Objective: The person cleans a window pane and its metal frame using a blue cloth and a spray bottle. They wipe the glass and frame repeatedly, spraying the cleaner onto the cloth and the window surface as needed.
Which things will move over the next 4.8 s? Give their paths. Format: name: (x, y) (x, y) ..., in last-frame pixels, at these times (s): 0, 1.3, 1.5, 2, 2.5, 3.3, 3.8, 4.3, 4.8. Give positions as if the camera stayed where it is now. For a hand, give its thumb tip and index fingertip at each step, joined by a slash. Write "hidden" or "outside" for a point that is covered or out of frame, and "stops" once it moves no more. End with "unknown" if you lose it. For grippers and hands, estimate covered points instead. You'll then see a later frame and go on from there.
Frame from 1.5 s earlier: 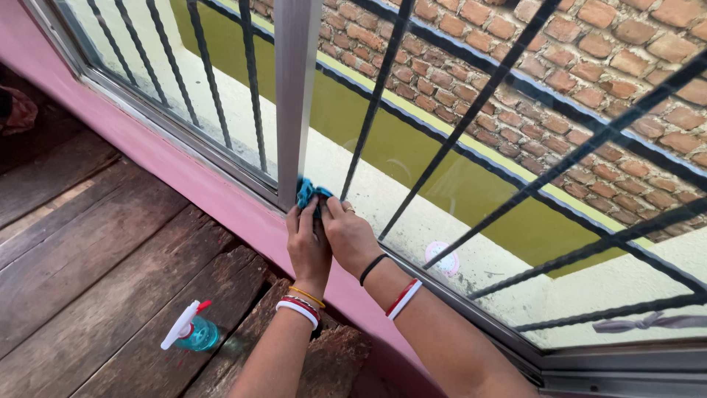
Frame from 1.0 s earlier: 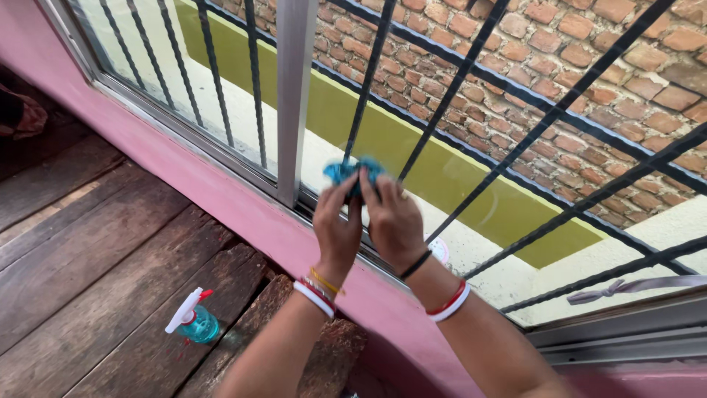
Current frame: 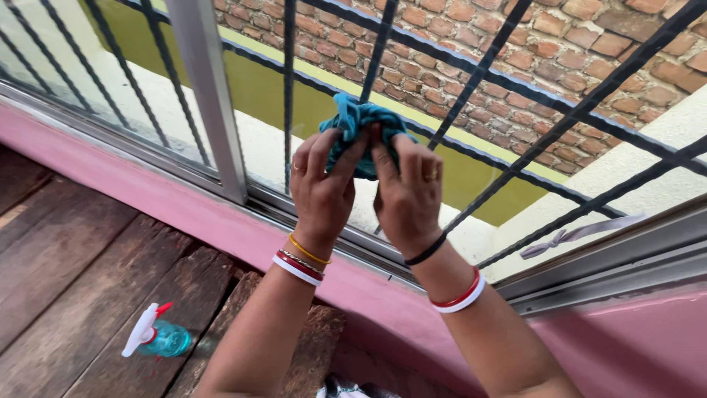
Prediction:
blue cloth: (362, 130) (418, 250) (467, 216) (485, 262) (628, 239) (579, 266) (520, 300) (405, 256) (481, 284)
left hand: (347, 158)/(363, 138) (411, 267)/(420, 247) (451, 233)/(473, 214) (465, 275)/(494, 267) (586, 254)/(636, 245) (548, 279)/(577, 273) (492, 310)/(505, 304) (394, 264)/(406, 255) (461, 301)/(470, 291)
right hand: (383, 166)/(375, 134) (437, 270)/(430, 253) (494, 241)/(490, 222) (499, 283)/(497, 273) (614, 271)/(635, 252) (564, 296)/(587, 283) (510, 310)/(518, 298) (419, 277)/(416, 265) (477, 298)/(482, 287)

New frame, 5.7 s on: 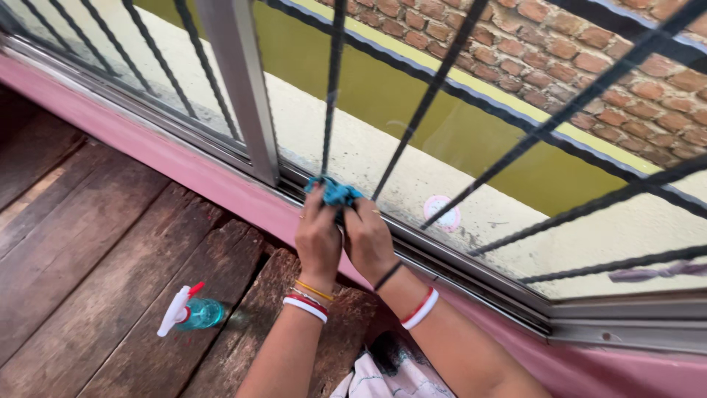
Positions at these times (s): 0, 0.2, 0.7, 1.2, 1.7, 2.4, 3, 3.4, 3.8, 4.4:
blue cloth: (334, 193) (308, 178) (348, 201) (358, 208) (313, 184) (373, 224) (483, 277) (418, 226) (300, 170) (312, 187)
left hand: (334, 203)/(335, 191) (304, 192)/(308, 175) (346, 222)/(354, 204) (351, 219)/(360, 208) (304, 205)/(312, 190) (364, 247)/(381, 230) (461, 285)/(489, 278) (397, 239)/(419, 231) (293, 189)/(306, 175) (307, 207)/(314, 193)
right hand: (349, 223)/(344, 208) (322, 207)/(315, 196) (367, 234)/(362, 225) (366, 236)/(362, 225) (323, 215)/(319, 208) (392, 251)/(387, 245) (495, 302)/(492, 289) (421, 255)/(418, 240) (320, 199)/(312, 186) (328, 218)/(323, 213)

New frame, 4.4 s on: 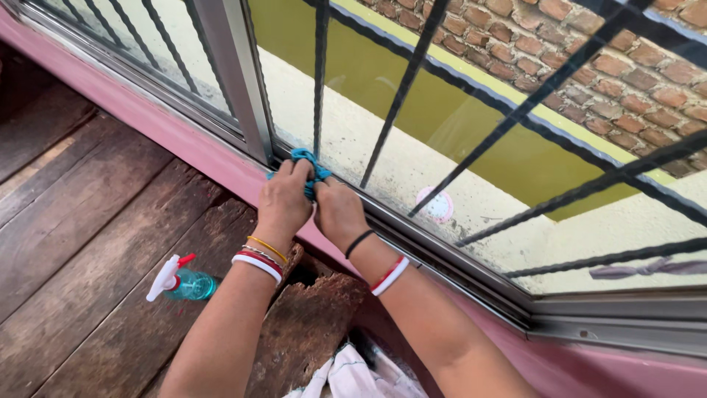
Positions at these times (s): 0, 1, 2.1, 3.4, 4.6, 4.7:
blue cloth: (307, 170) (560, 279) (499, 284) (529, 279) (370, 112) (337, 114)
left hand: (302, 190)/(308, 175) (523, 296)/(551, 284) (443, 267)/(455, 264) (496, 305)/(506, 280) (400, 117)/(353, 79) (356, 109)/(307, 84)
right hand: (322, 201)/(317, 196) (537, 305)/(567, 293) (468, 291)/(461, 271) (516, 283)/(549, 284) (547, 196)/(536, 164) (529, 193)/(519, 156)

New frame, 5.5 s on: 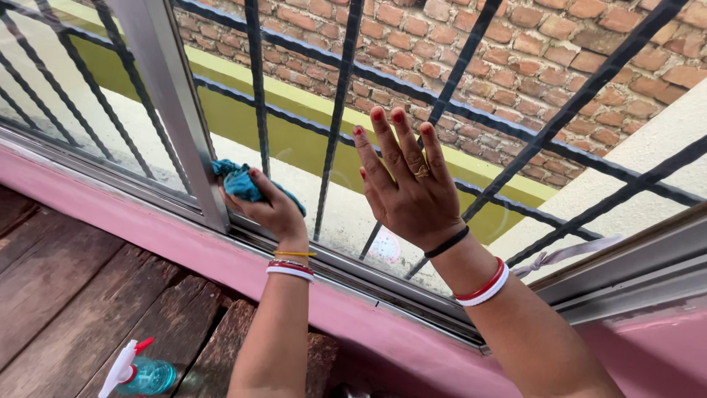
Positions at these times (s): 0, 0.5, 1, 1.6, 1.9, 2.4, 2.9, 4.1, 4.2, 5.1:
blue cloth: (247, 184) (381, 107) (460, 66) (532, 74) (664, 240) (451, 136) (404, 99) (374, 164) (365, 163) (161, 263)
left hand: (250, 171)/(223, 173) (401, 125)/(377, 70) (482, 81)/(435, 14) (539, 88)/(533, 23) (659, 246)/outside (465, 157)/(445, 105) (429, 113)/(395, 71) (393, 158)/(340, 141) (387, 157)/(337, 138) (188, 269)/(127, 247)
right hand: (365, 166)/(355, 127) (371, 204)/(368, 170) (534, 244)/(556, 210) (636, 265)/(643, 233) (669, 304)/(692, 266) (576, 231)/(604, 186) (542, 204)/(552, 169) (541, 213)/(529, 180) (527, 214)/(520, 179) (197, 292)/(186, 262)

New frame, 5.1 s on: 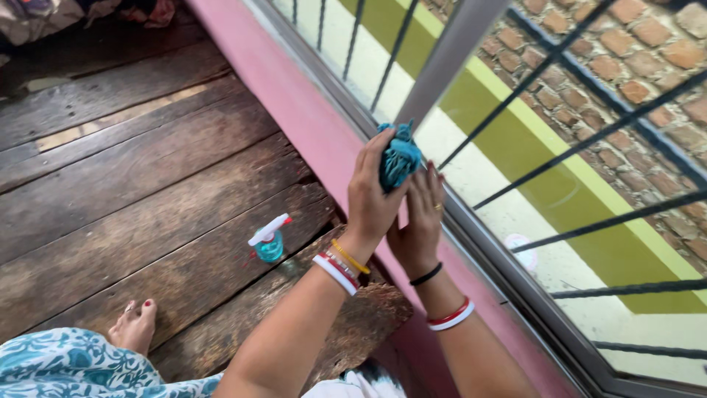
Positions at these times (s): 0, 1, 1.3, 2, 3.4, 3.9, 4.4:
blue cloth: (399, 157) (280, 200) (301, 153) outside outside outside outside
teal spray bottle with white and red trigger: (268, 242) (310, 210) (331, 157) (368, 108) outside outside outside
left hand: (409, 175)/(390, 129) (286, 203)/(275, 182) (309, 169)/(296, 136) outside outside outside outside
right hand: (393, 198)/(408, 168) (304, 211)/(291, 212) (284, 187)/(308, 172) (341, 63)/outside outside outside outside

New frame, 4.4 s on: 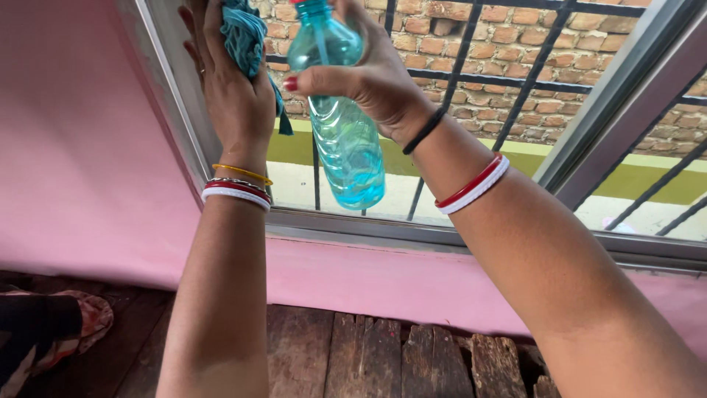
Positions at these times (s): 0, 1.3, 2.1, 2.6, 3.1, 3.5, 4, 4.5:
blue cloth: (246, 42) (536, 67) (253, 80) (263, 123) (445, 136) (517, 150) (562, 214) (564, 256)
teal spray bottle with white and red trigger: (337, 111) (682, 209) (431, 212) (414, 218) (537, 248) (590, 279) (590, 281) (578, 303)
left hand: (256, 54)/(211, 6) (513, 77)/(548, 18) (266, 86)/(234, 52) (277, 122)/(244, 92) (455, 148)/(439, 105) (518, 160)/(526, 118) (541, 218)/(577, 192) (550, 262)/(580, 240)
right hand: (306, 90)/outside (573, 206)/(576, 136) (378, 210)/(370, 151) (369, 220)/(364, 152) (480, 252)/(489, 179) (544, 283)/(547, 238) (547, 287)/(552, 252) (547, 307)/(547, 278)

